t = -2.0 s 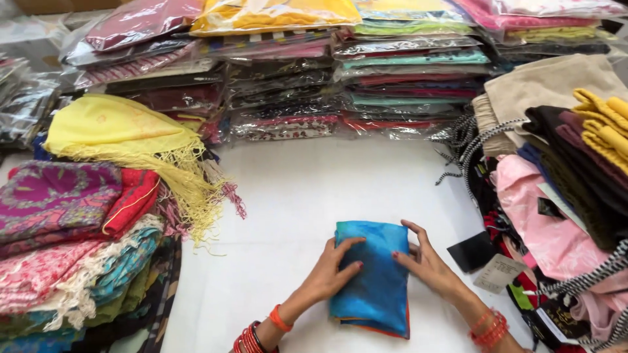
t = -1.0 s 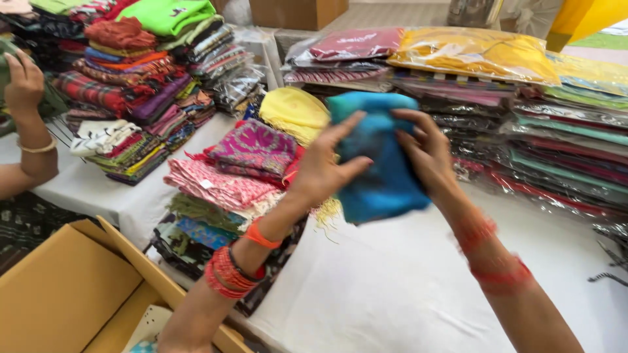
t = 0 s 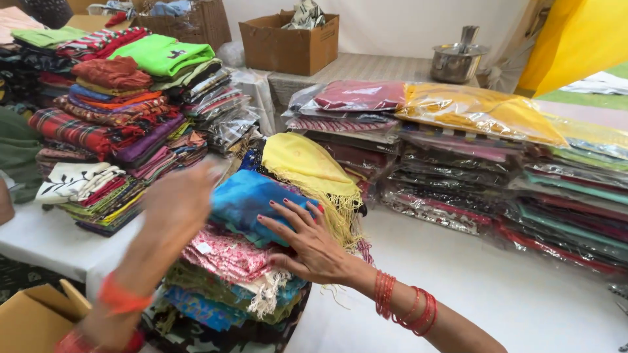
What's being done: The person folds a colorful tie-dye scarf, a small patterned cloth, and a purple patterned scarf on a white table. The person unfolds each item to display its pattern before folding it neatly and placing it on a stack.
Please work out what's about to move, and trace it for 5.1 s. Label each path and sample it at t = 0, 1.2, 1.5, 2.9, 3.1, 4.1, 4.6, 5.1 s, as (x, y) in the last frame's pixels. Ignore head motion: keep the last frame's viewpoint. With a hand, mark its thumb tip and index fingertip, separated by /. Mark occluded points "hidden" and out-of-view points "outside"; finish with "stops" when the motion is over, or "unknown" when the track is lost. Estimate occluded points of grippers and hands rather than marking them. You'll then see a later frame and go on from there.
blue tie-dye scarf: (259, 206) (238, 200) stops
small pastel patterned cloth: hidden outside outside outside outside (503, 318) (509, 318) outside
left hand: (220, 179)/(214, 171) (161, 236)/(137, 222) outside outside outside (475, 303)/(492, 277) (524, 294)/(520, 290) (504, 281)/(502, 294)
right hand: (270, 256)/(260, 217) (375, 290)/(363, 258) (465, 342)/(452, 309) outside/(466, 336) outside/(468, 339) outside/(572, 340) outside/(547, 334) outside/(559, 345)

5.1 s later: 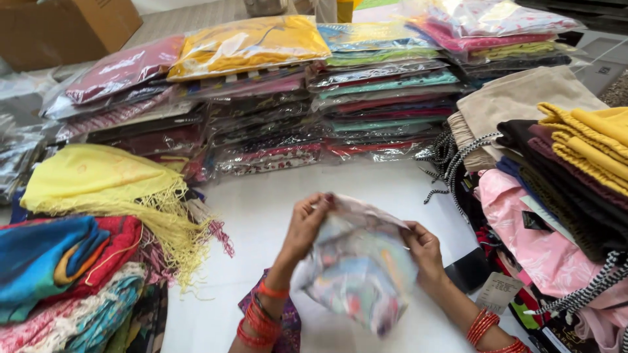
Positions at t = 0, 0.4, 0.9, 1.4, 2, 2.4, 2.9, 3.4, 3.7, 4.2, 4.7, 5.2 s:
small pastel patterned cloth: (357, 263) (363, 270) (357, 270) (380, 236) (336, 202) (344, 250) (341, 218) (380, 223) (342, 213) (333, 236) (335, 219) (331, 200)
left hand: (330, 206)/(333, 216) (317, 217)/(308, 214) (325, 216)/(319, 213) (372, 250)/(366, 209) (349, 280)/(329, 187) (273, 216)/(328, 256) (225, 192)/(306, 168) (327, 258)/(328, 207) (268, 197)/(273, 196) (233, 192)/(241, 196) (236, 192)/(244, 193) (235, 194)/(242, 187)
right hand: (397, 236)/(391, 229) (405, 229)/(409, 220) (394, 242)/(382, 232) (408, 234)/(398, 192) (356, 194)/(366, 178) (345, 206)/(355, 196) (381, 171)/(387, 161) (399, 158)/(407, 156) (406, 153)/(406, 157) (393, 194)/(407, 183) (407, 185)/(402, 184) (391, 201)/(384, 160)

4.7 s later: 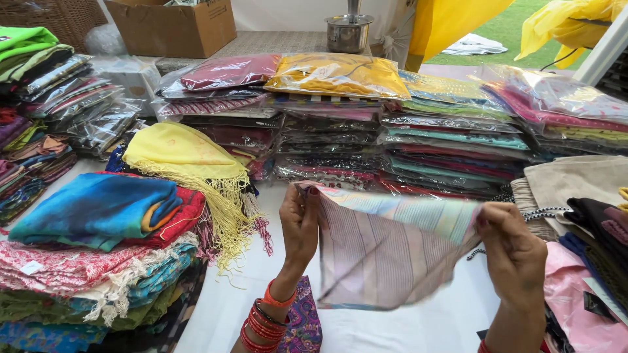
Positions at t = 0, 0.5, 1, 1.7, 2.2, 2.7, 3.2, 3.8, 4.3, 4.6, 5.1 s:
small pastel patterned cloth: (388, 243) (388, 225) (387, 248) (413, 244) (400, 244) (402, 250) (406, 237) (412, 234) (418, 224) (424, 221) (427, 223)
left hand: (314, 191)/(319, 193) (312, 193)/(318, 188) (325, 198)/(329, 195) (353, 226)/(349, 193) (340, 219)/(340, 203) (333, 215)/(339, 215) (333, 216)/(345, 214) (351, 214)/(354, 198) (357, 221)/(361, 191) (364, 233)/(367, 192) (365, 250)/(371, 192)
right hand: (478, 227)/(474, 225) (454, 240)/(457, 199) (467, 220)/(458, 204) (487, 218)/(496, 206) (491, 225)/(481, 230) (487, 234)/(492, 213) (498, 223)/(493, 229) (476, 230)/(484, 219) (483, 205)/(506, 185) (496, 201)/(520, 181) (506, 201)/(526, 183)

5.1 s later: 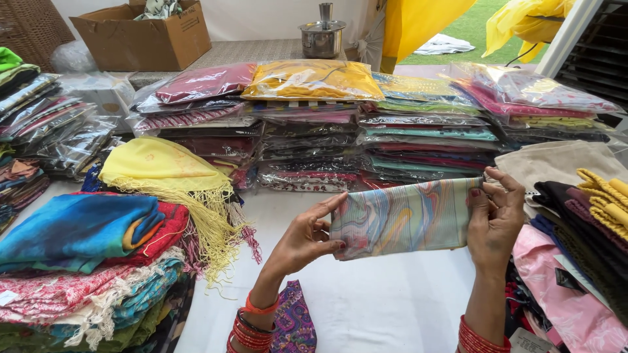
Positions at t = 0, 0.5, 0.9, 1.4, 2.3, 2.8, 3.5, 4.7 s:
small pastel patterned cloth: (402, 218) (387, 243) (384, 266) (397, 260) (361, 247) (353, 243) (349, 241) (344, 225)
left hand: (345, 250)/(347, 193) (338, 274)/(347, 212) (377, 256)/(376, 216) (373, 266)/(383, 253) (337, 240)/(356, 224) (347, 227)/(356, 219) (333, 222)/(345, 216) (329, 210)/(331, 204)
right hand: (473, 190)/(489, 172) (432, 202)/(438, 178) (394, 224)/(385, 200) (425, 211)/(422, 188) (398, 234)/(388, 204) (364, 261)/(361, 252) (359, 266)/(357, 258) (326, 267)/(342, 231)

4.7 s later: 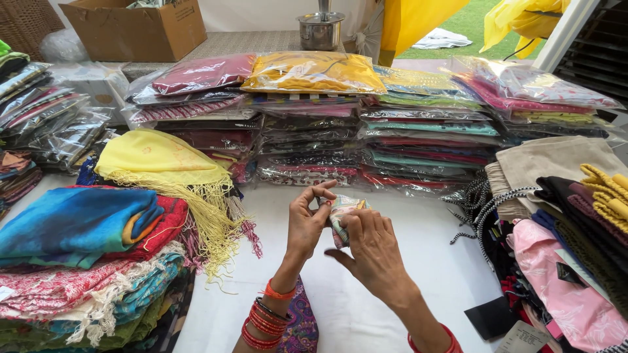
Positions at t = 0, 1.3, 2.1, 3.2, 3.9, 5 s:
small pastel patterned cloth: (345, 218) (371, 217) (363, 254) (361, 256) (365, 265) (371, 263)
left hand: (329, 203)/(332, 196) (357, 209)/(359, 209) (345, 251)/(349, 226) (359, 268)/(352, 240) (379, 238)/(380, 232) (382, 237)/(381, 233)
right hand: (327, 259)/(343, 223) (387, 198)/(390, 192) (372, 231)/(378, 232) (369, 263)/(371, 240) (377, 265)/(388, 238) (366, 308)/(356, 282)

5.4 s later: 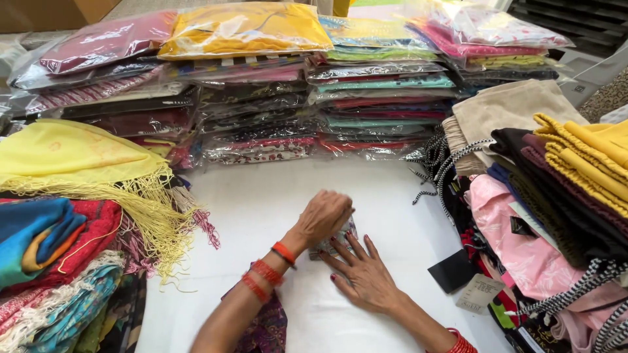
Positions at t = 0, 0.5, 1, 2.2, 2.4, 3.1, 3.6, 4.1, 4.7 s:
left hand: (350, 212)/(342, 210) (343, 221)/(358, 210) (346, 222)/(358, 211) (347, 221)/(360, 208) (350, 223)/(363, 208) (341, 220)/(352, 199) (345, 215)/(355, 198) (334, 202)/(333, 184) (312, 218)/(304, 208)
right hand: (333, 278)/(322, 254) (335, 277)/(324, 252) (330, 271)/(321, 248) (310, 293)/(298, 262) (316, 276)/(314, 239) (306, 212)/(317, 184) (315, 231)/(333, 201) (347, 249)/(355, 224) (339, 215)/(334, 201)

